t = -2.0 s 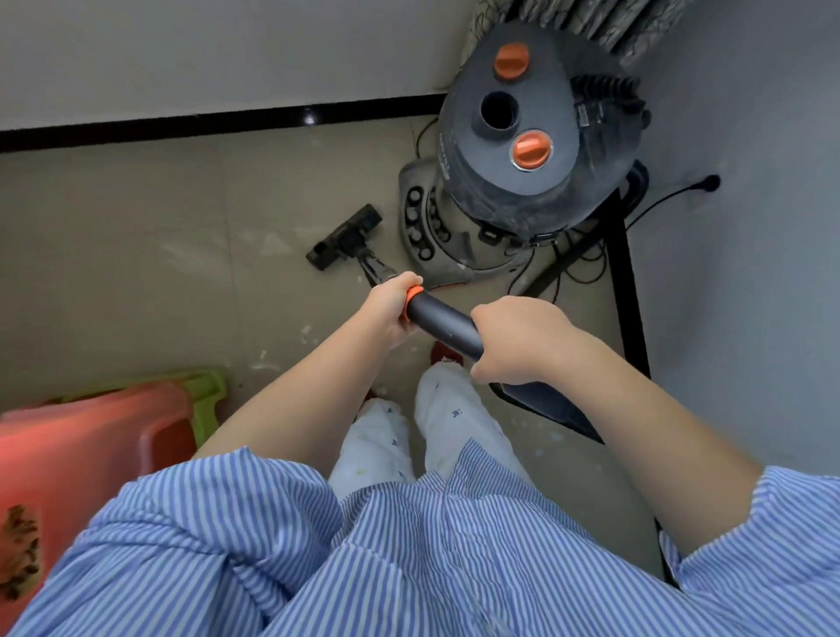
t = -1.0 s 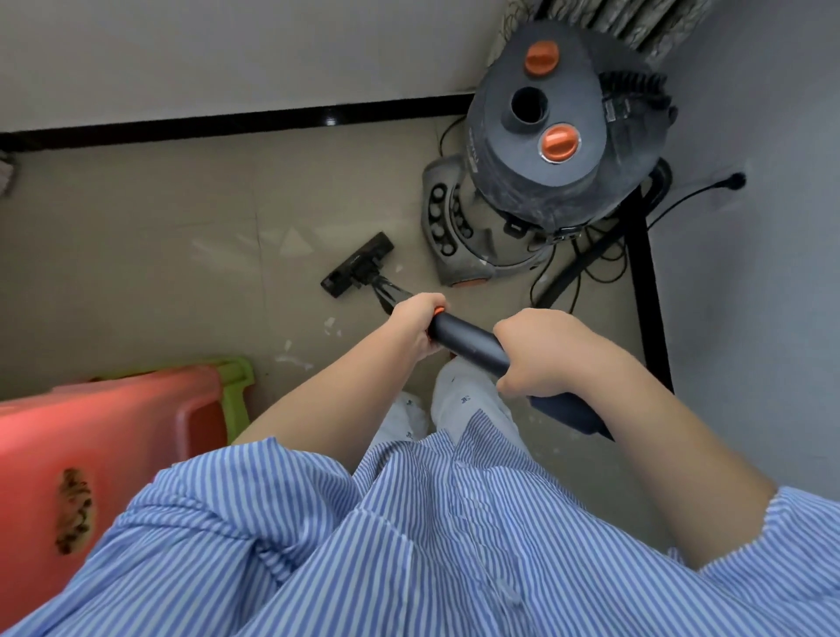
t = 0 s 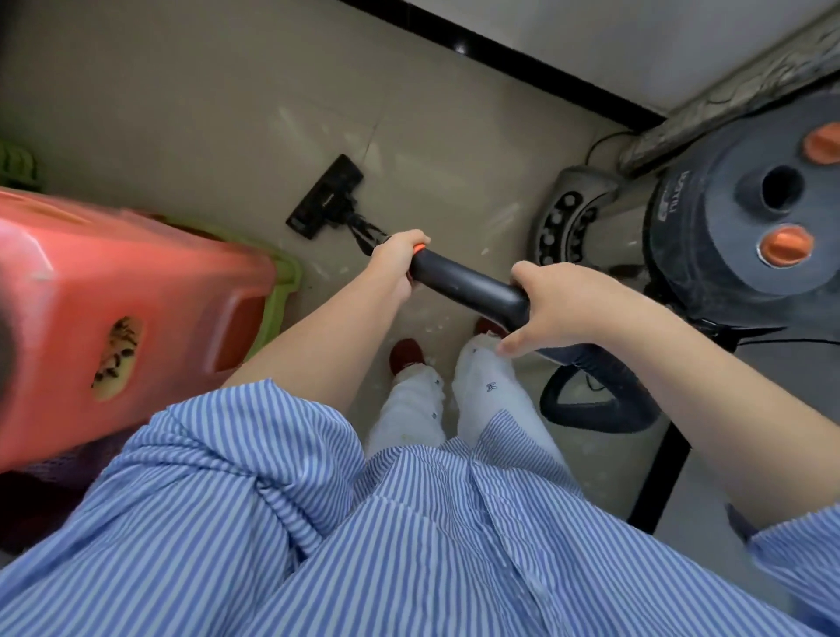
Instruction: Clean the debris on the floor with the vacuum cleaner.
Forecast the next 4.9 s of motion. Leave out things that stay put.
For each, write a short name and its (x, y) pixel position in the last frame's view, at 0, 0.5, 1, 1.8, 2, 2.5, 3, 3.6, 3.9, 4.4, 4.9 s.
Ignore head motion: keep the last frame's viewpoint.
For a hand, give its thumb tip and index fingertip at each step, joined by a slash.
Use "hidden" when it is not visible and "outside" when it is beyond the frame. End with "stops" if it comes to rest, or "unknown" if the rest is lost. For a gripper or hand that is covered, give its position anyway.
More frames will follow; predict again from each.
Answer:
vacuum cleaner wand with black floor head and hose: (417, 259) (430, 222) (318, 105) (56, 15) (103, 24) (337, 45) (543, 63) (323, 3) outside outside outside
left hand: (427, 243)/(419, 248) (462, 231)/(440, 241) (358, 123)/(354, 130) (122, 45)/(124, 55) (176, 68)/(168, 67) (387, 88)/(379, 80) (580, 101)/(571, 98) (364, 49)/(363, 58) outside/(306, 9) outside (223, 8)/(221, 34)
right hand: (488, 348)/(519, 300) (548, 309)/(548, 271) (422, 163)/(416, 131) (150, 77)/(154, 51) (204, 86)/(205, 57) (451, 109)/(445, 73) (681, 119)/(666, 79) (410, 83)/(409, 47) outside outside (244, 30)/outside

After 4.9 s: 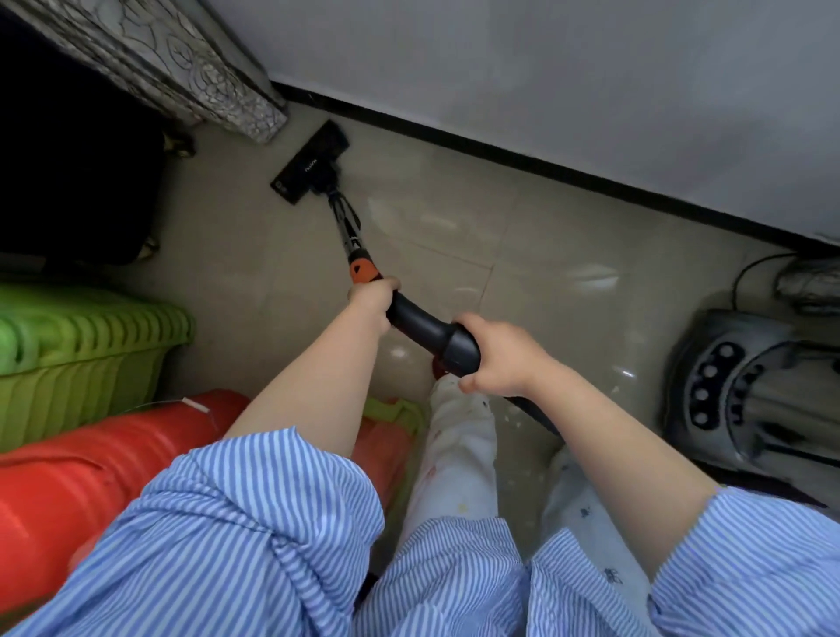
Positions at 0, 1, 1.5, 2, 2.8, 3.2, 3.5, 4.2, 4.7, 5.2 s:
vacuum cleaner wand with black floor head and hose: (365, 272) (690, 411) (486, 270) (346, 166) (384, 213) (560, 362) (565, 368) (251, 243) (225, 258) (370, 385)
left hand: (401, 289)/(389, 294) (648, 375)/(662, 389) (482, 257)/(486, 265) (391, 191)/(387, 195) (423, 230)/(423, 231) (582, 348)/(595, 358) (599, 357)/(581, 355) (294, 245)/(295, 250) (269, 263)/(264, 267) (410, 372)/(412, 381)
right hand: (457, 380)/(448, 326) (821, 562)/(812, 493) (583, 365)/(577, 314) (430, 271)/(435, 231) (486, 330)/(485, 278) (776, 500)/(733, 421) (762, 481)/(702, 400) (352, 300)/(341, 272) (312, 327)/(309, 297) (494, 467)/(473, 419)

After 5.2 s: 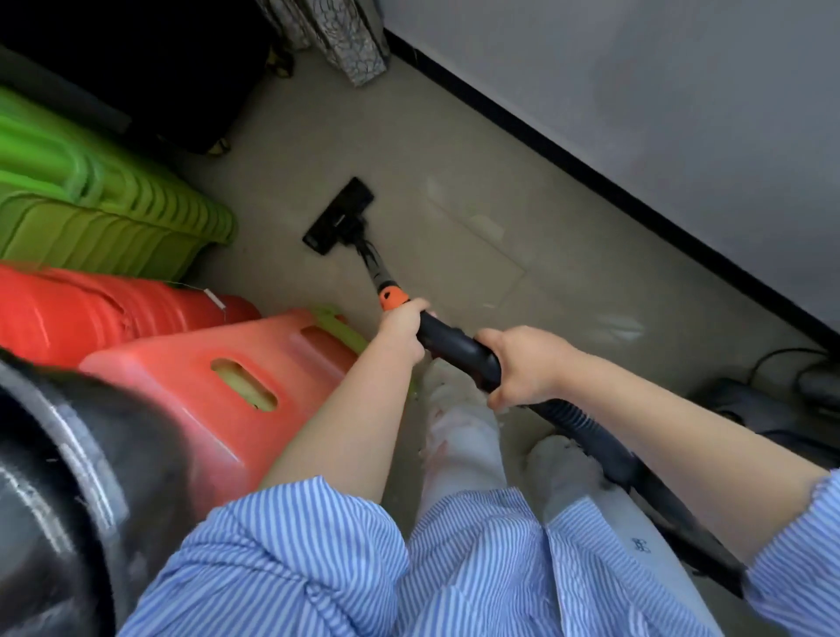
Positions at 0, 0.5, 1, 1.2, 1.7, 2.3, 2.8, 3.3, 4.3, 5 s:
vacuum cleaner wand with black floor head and hose: (395, 298) (474, 394) (421, 323) (364, 286) (282, 200) (311, 268) (370, 346) (358, 314) (319, 274) (660, 385)
left hand: (431, 307)/(431, 312) (515, 390)/(515, 401) (463, 332)/(454, 339) (401, 294)/(397, 299) (316, 209)/(319, 220) (346, 279)/(355, 285) (415, 346)/(425, 351) (404, 310)/(411, 313) (357, 291)/(348, 292) (675, 375)/(676, 383)
right hand: (483, 401)/(477, 357) (609, 516)/(595, 467) (526, 426)/(515, 384) (444, 381)/(438, 345) (346, 270)/(344, 248) (389, 349)/(383, 319) (487, 438)/(465, 398) (479, 383)/(462, 350) (403, 342)/(400, 310) (822, 540)/(821, 490)

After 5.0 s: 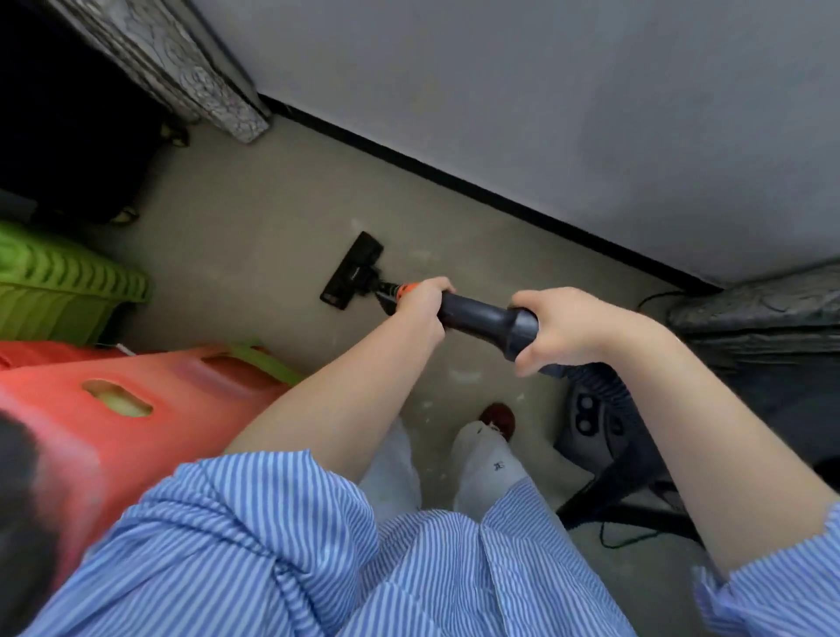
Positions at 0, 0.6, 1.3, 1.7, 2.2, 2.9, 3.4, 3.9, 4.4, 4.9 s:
vacuum cleaner wand with black floor head and hose: (409, 293) (570, 369) (458, 462) (472, 587) (493, 626) (482, 431) (477, 388) (511, 546) outside outside
left hand: (453, 296)/(446, 298) (589, 399)/(587, 397) (477, 492)/(470, 484) (487, 611)/(479, 601) outside/(496, 607) (487, 454)/(477, 436) (482, 415)/(472, 399) (523, 551)/(519, 554) outside outside
right hand: (509, 368)/(512, 336) (610, 533)/(629, 488) outside/(480, 607) outside outside (470, 557)/(506, 547) (448, 519)/(481, 488) outside outside outside

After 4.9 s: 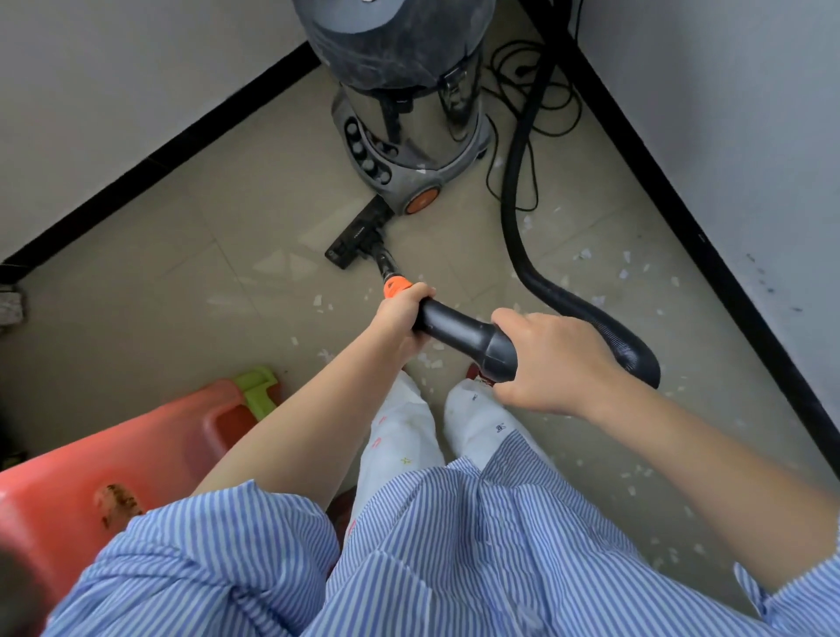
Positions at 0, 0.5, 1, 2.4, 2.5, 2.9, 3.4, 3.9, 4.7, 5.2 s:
vacuum cleaner wand with black floor head and hose: (398, 288) (411, 279) (315, 240) (409, 278) (434, 291) (423, 321) (277, 380) (285, 394) (512, 307) (605, 260)
left hand: (436, 298)/(426, 301) (453, 287)/(443, 292) (353, 253)/(349, 259) (445, 295)/(435, 298) (470, 306)/(462, 310) (450, 324)/(443, 324) (318, 369)/(314, 374) (326, 379)/(322, 385) (521, 295)/(515, 301) (622, 247)/(620, 254)
right hand: (484, 370)/(499, 332) (506, 339)/(504, 296) (378, 303)/(385, 270) (493, 356)/(496, 319) (526, 371)/(527, 331) (527, 397)/(521, 347) (375, 423)/(362, 381) (373, 430)/(353, 388) (653, 321)/(641, 278) (772, 278)/(739, 233)

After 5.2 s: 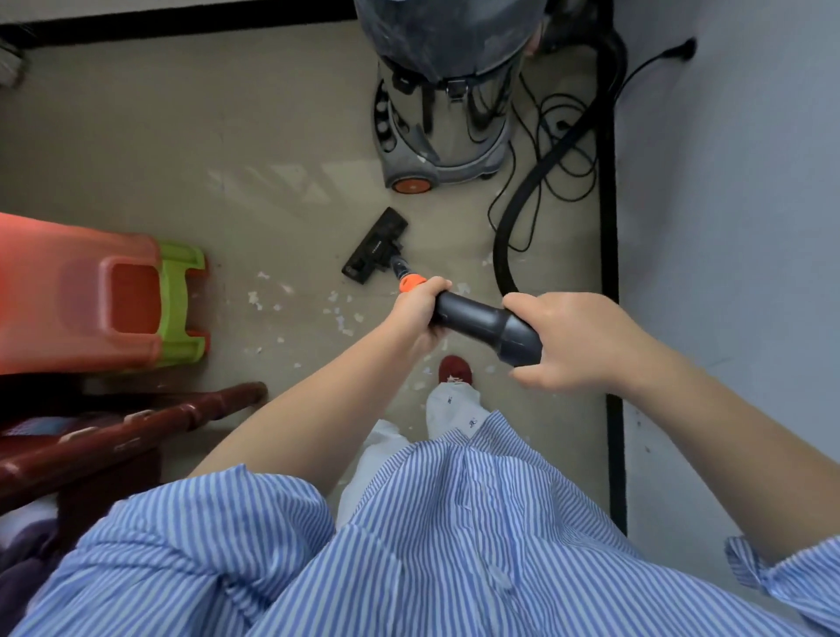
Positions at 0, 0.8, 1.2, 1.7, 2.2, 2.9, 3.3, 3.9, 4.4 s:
vacuum cleaner wand with black floor head and hose: (413, 285) (396, 299) (309, 254) (223, 207) (168, 312) (137, 435) (179, 486) (280, 531) (235, 512)
left hand: (454, 289)/(444, 292) (437, 311)/(423, 315) (348, 270)/(345, 274) (265, 226)/(252, 226) (225, 321)/(209, 322) (200, 425)/(179, 434) (237, 468)/(225, 475) (326, 503)/(317, 504) (279, 489)/(272, 490)
right hand: (500, 362)/(505, 317) (477, 393)/(480, 350) (376, 356)/(381, 311) (271, 287)/(276, 245) (213, 410)/(221, 365) (192, 534)/(195, 482) (249, 584)/(244, 533) outside/(358, 584) (314, 600)/(309, 557)

